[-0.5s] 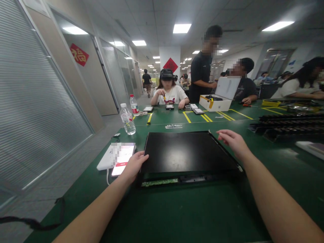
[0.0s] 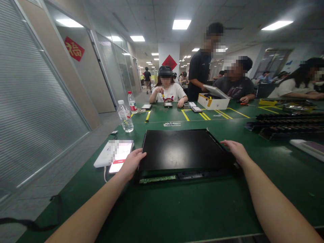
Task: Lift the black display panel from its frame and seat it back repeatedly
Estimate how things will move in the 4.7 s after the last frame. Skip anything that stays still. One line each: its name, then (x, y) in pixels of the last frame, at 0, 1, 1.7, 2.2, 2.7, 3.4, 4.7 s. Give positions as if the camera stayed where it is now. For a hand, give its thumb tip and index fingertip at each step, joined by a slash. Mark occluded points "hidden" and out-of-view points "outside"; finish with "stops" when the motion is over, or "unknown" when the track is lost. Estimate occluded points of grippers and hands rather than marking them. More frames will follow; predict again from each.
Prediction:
left hand: (148, 154)/(149, 149) (148, 154)/(149, 148) (148, 154)/(148, 147) (147, 156)/(146, 151) (146, 158)/(146, 154) (146, 159)/(146, 154) (147, 161)/(145, 155)
right hand: (224, 141)/(221, 144) (222, 148)/(219, 149) (225, 153)/(218, 148) stops

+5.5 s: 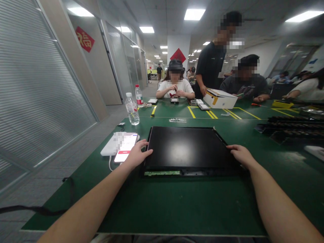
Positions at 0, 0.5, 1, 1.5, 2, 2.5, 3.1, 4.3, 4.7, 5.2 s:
left hand: (152, 150)/(150, 145) (153, 145)/(152, 136) (152, 147)/(151, 137) (153, 149)/(151, 139) (153, 150)/(152, 141) (153, 149)/(152, 141) (152, 153)/(151, 146) (154, 165)/(157, 154) (152, 169)/(156, 155) (151, 168)/(159, 160)

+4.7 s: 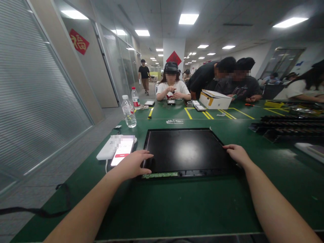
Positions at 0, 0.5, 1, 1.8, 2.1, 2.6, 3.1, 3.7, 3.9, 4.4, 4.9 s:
left hand: (149, 171)/(154, 157) (149, 171)/(156, 162) (151, 167)/(153, 155) (146, 156)/(148, 156) (144, 155)/(148, 155) (143, 156)/(147, 150) (143, 155)/(144, 154) (143, 151)/(147, 147) (147, 149)/(148, 144) (149, 150)/(146, 142) (150, 147)/(146, 140)

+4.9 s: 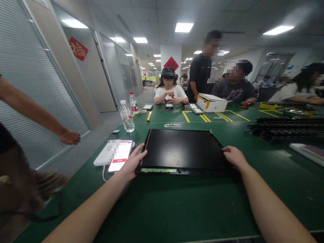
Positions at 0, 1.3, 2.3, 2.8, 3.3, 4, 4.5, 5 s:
black display panel: (183, 148) (184, 149) (183, 145) (182, 143) (185, 139) (191, 141) (231, 133) (247, 137)
left hand: (148, 152)/(144, 144) (153, 156)/(153, 147) (152, 152)/(151, 140) (150, 151)/(149, 138) (141, 146)/(143, 137) (144, 147)/(146, 143) (158, 172)/(160, 157) (160, 176)/(161, 162)
right hand: (225, 153)/(221, 151) (225, 153)/(220, 151) (222, 148)/(221, 147) (221, 147)/(220, 148) (228, 139)/(224, 136) (234, 144)/(231, 139) (249, 144)/(252, 144) (256, 145)/(259, 147)

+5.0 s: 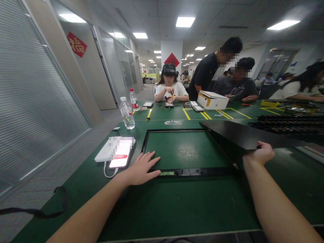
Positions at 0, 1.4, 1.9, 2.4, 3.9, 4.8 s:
black display panel: (248, 134) (241, 137) (241, 137) hidden (238, 132) (190, 137)
left hand: (161, 172)/(161, 158) (161, 172)/(161, 159) (162, 171)/(165, 157) (163, 171)/(165, 161) (153, 170)/(159, 158) (144, 145)/(147, 136)
right hand: (257, 142)/(260, 144) (247, 148)/(253, 147) (247, 148)/(252, 147) unknown

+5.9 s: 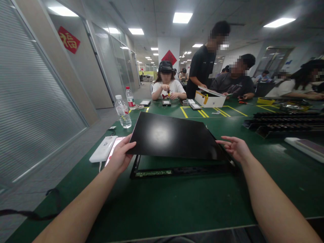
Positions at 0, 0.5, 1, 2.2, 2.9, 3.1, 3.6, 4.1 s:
black display panel: (175, 136) (178, 139) (179, 141) (180, 141) (180, 144) stops
left hand: (139, 143)/(139, 133) (141, 145)/(142, 136) (144, 147)/(145, 137) (145, 148)/(146, 138) (146, 155)/(147, 145) (147, 156)/(147, 147) (147, 155)/(148, 146) (147, 155)/(148, 144)

